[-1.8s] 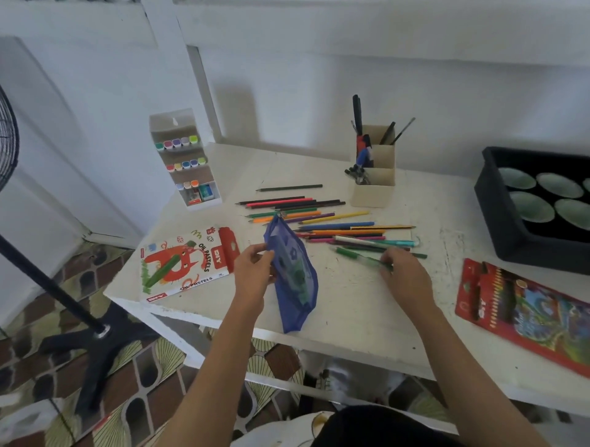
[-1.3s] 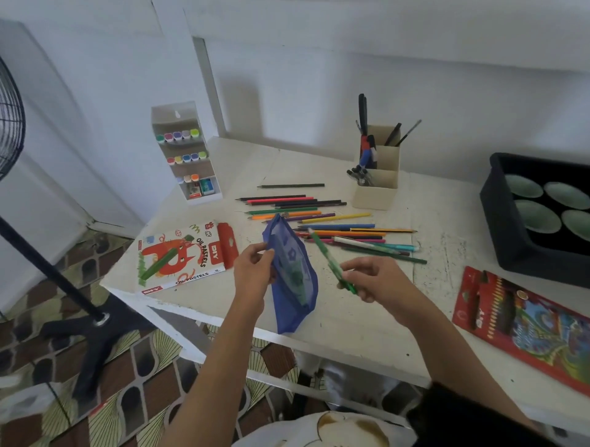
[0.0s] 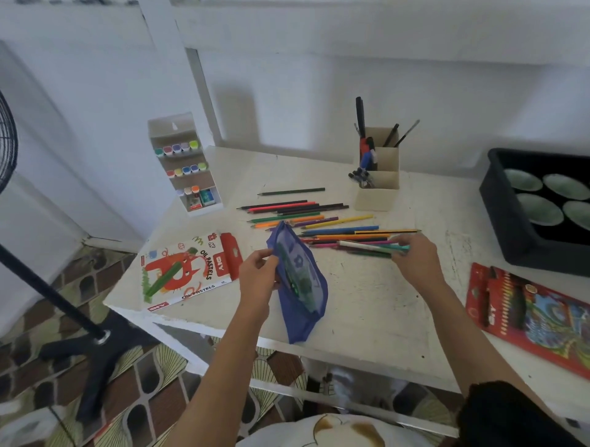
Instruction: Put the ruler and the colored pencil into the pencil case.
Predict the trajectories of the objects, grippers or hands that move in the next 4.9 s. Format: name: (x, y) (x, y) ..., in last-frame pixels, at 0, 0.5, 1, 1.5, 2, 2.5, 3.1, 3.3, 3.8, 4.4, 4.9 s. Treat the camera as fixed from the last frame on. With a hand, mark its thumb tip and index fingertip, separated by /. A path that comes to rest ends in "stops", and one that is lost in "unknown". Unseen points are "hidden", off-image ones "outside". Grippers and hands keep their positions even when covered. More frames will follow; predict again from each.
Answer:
blue pencil case: (298, 282) (298, 281) (299, 281) (299, 281) (299, 285) (300, 284) (299, 282) (299, 282) (307, 274) (311, 265) (299, 273)
white pen: (365, 247) (366, 247) (331, 256) (298, 275) hidden hidden hidden hidden hidden hidden hidden
teal pen: (389, 245) (389, 245) (389, 245) (389, 245) (389, 247) (373, 241) (298, 273) (296, 270) hidden hidden hidden
yellow pencil with black stripes: (387, 231) (387, 231) (387, 231) (387, 231) (387, 231) (387, 231) (387, 231) (387, 231) (386, 235) (373, 206) (293, 259)
left hand: (272, 255)/(277, 251) (270, 257)/(275, 252) (270, 253)/(273, 247) (268, 254)/(271, 248) (268, 257)/(271, 251) (270, 258)/(274, 252) (266, 257)/(271, 252) (263, 257)/(268, 252) (277, 255)/(281, 244) (272, 254)/(275, 244) (261, 263)/(262, 254)
right hand: (394, 251)/(391, 239) (387, 251)/(387, 246) (338, 263)/(337, 264) (349, 254)/(345, 248) (415, 247)/(408, 241) (389, 238)/(390, 231) (314, 265)/(310, 256) (378, 237)/(371, 226) (414, 236)/(410, 234) (392, 204)/(390, 199) (315, 270)/(292, 266)

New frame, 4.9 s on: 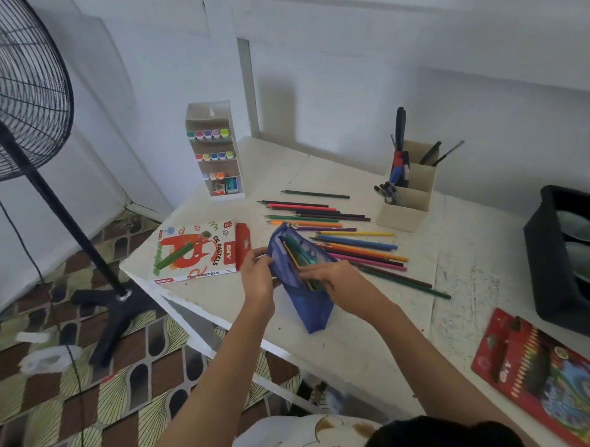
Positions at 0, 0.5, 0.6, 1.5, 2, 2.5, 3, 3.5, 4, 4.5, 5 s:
blue pencil case: (302, 278) (303, 277) (308, 273) (364, 274) (370, 277) (375, 281) (375, 290) (347, 284) (339, 282) (316, 259) (306, 162)
left hand: (266, 260)/(270, 251) (270, 247)/(272, 220) (273, 244)/(284, 212) (310, 266)/(312, 257) (311, 278)/(315, 270) (316, 284)/(321, 275) (315, 283)/(321, 278) (297, 268)/(303, 261) (285, 263)/(291, 261) (259, 230)/(267, 236) (259, 176)/(276, 167)
right hand: (318, 278)/(296, 269) (312, 308)/(320, 303) (325, 306)/(328, 301) (343, 275)/(344, 262) (304, 264)/(310, 262) (318, 268)/(320, 269) (317, 268)/(315, 263) (371, 267)/(364, 265) (391, 286)/(401, 271) (360, 273)/(369, 263) (326, 171)/(326, 159)

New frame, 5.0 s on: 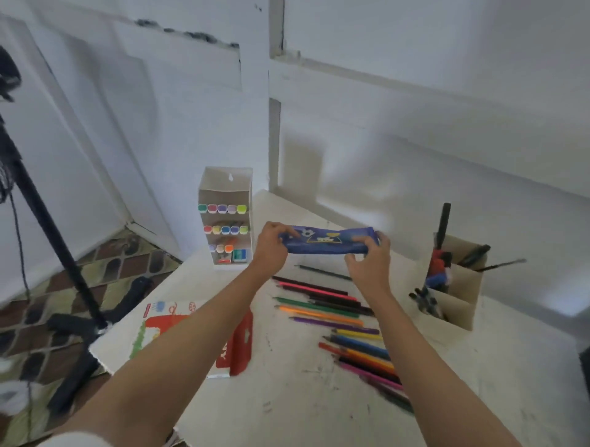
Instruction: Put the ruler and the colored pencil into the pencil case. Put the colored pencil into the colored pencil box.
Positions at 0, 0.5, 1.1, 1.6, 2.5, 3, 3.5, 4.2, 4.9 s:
blue pencil case: (328, 241) (318, 235) stops
red colored pencil box: outside outside outside outside outside outside (334, 444) (323, 444) (326, 434)
dark green colored pencil: (396, 401) (396, 401) (396, 401) (396, 401) (396, 401) (396, 401) (396, 401) (429, 411) outside
left hand: (272, 250)/(294, 242) (283, 245)/(291, 233) (327, 276)/(344, 266) outside outside outside/(472, 424) outside/(345, 405) outside/(314, 395) outside/(307, 389)
right hand: (350, 254)/(352, 240) (354, 251)/(345, 243) (374, 308)/(360, 299) outside outside outside outside (419, 411)/(424, 408) outside

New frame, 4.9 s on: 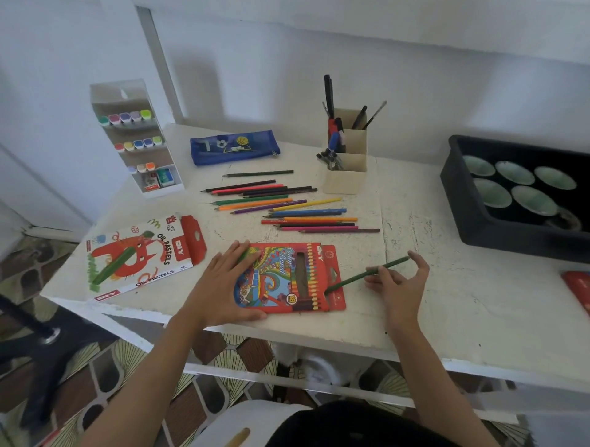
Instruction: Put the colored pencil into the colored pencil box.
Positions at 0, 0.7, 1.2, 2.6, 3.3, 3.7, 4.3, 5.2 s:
dark green colored pencil: (367, 274) (331, 290) hidden hidden hidden hidden hidden hidden
dark brown colored pencil: (339, 230) (339, 230) (340, 231) (365, 277) (329, 288) hidden hidden hidden
pink colored pencil: (318, 228) (318, 228) (318, 228) (318, 228) (318, 228) (318, 228) (318, 231) (352, 256)
left hand: (267, 309)/(259, 250) (267, 309)/(259, 249) (268, 308)/(259, 249) (266, 308)/(258, 249) (266, 308)/(257, 249) (263, 309)/(247, 250) stops
right hand: (384, 268)/(405, 252) (325, 301)/(327, 294) (327, 230)/(325, 224) (396, 266)/(404, 257) (331, 291)/(328, 286) (337, 270)/(332, 270) (296, 227)/(298, 228) (370, 246)/(393, 236)

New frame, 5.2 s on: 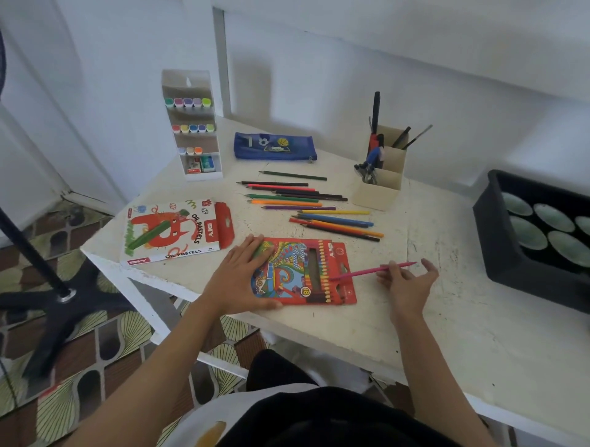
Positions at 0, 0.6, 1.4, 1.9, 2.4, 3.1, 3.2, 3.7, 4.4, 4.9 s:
red colored pencil box: (301, 272) (300, 270) (298, 270) (297, 267) (292, 265) stops
pink colored pencil: (372, 270) (374, 269) (344, 286) hidden hidden hidden hidden hidden hidden hidden
black colored pencil: (341, 232) (341, 232) (341, 232) (341, 232) (333, 230) (370, 236) (369, 243) (348, 253) (330, 270) hidden
right hand: (393, 262)/(418, 257) (390, 262)/(407, 256) (341, 292)/(336, 285) (346, 268)/(342, 264) (329, 227)/(330, 227) (395, 233)/(413, 219) (398, 241)/(414, 232) (378, 248)/(386, 244) (334, 277)/(329, 272) (351, 242)/(350, 239)

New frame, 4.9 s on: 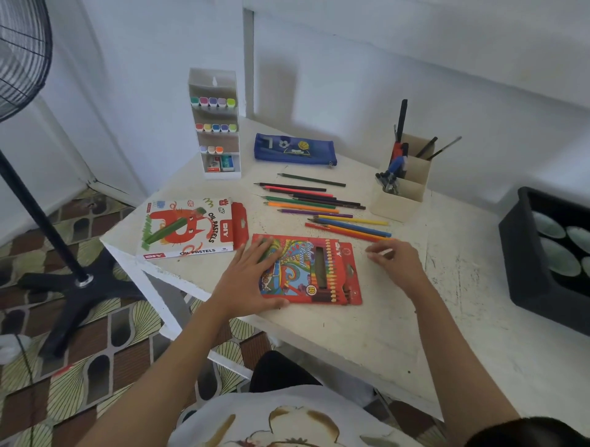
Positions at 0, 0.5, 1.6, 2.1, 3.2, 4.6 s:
red colored pencil: (343, 233) (346, 234) (361, 284) (352, 285) hidden hidden
orange colored pencil: (360, 234) (360, 234) (360, 234) (360, 234) (362, 233) (359, 265)
right hand: (367, 253)/(366, 250) (375, 243)/(374, 241) (387, 288)/(377, 283) (353, 283)/(353, 272) (339, 229)/(341, 226) (395, 258)/(399, 254)

